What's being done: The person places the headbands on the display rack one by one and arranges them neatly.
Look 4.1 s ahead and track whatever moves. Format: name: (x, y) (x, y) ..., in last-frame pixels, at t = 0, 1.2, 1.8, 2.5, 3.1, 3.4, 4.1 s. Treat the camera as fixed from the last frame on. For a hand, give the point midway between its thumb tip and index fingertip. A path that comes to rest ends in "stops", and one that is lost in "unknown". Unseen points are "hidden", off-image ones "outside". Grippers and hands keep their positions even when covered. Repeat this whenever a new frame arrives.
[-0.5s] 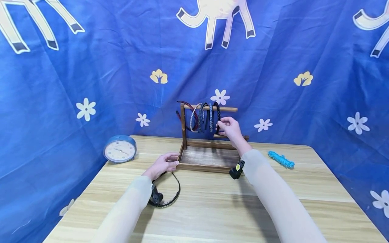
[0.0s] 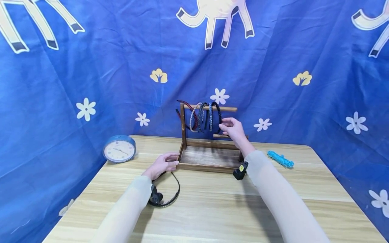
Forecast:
left hand: (168, 159) (168, 159) (168, 158) (156, 159) (143, 160) (139, 160) (140, 161)
right hand: (211, 122) (222, 134) (216, 144) (189, 165) (163, 193) (158, 202) (168, 209)

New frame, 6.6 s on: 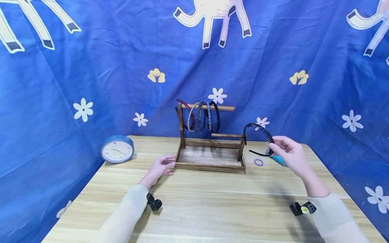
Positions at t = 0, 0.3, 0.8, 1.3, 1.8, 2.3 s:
black toothed headband: (259, 138) (267, 127) (253, 117) (235, 115) (225, 118) (220, 116)
right hand: (261, 144) (268, 129) (249, 115) (230, 113) (219, 114) (213, 115)

